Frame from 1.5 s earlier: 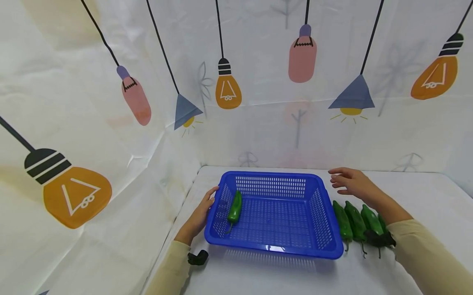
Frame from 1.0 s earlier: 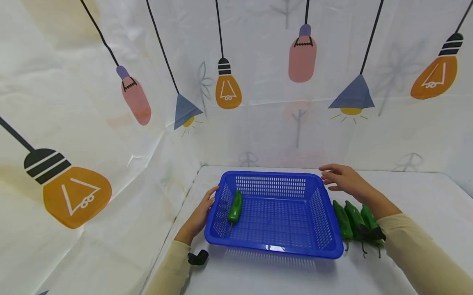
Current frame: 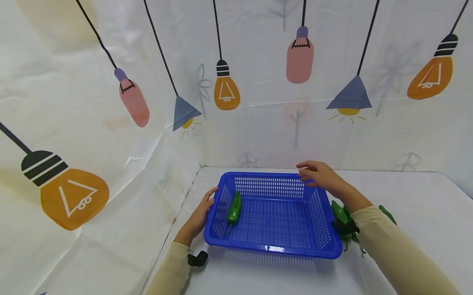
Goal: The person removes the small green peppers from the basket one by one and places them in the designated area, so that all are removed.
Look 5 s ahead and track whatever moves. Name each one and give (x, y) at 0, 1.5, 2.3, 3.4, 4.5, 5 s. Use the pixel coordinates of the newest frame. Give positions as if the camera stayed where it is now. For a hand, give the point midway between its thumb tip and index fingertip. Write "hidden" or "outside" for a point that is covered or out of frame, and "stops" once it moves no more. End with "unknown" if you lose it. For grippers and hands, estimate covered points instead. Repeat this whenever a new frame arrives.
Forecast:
right hand: (300, 170) (271, 179) (253, 188) (244, 197) (240, 201) (239, 202)

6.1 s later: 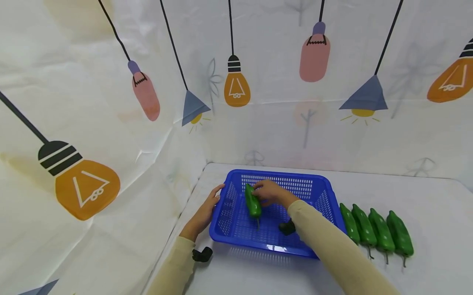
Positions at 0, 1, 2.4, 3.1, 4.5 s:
small green pepper: (253, 202) (272, 197) (295, 192) (309, 188) (350, 195)
right hand: (253, 194) (273, 188) (297, 183) (312, 178) (356, 186)

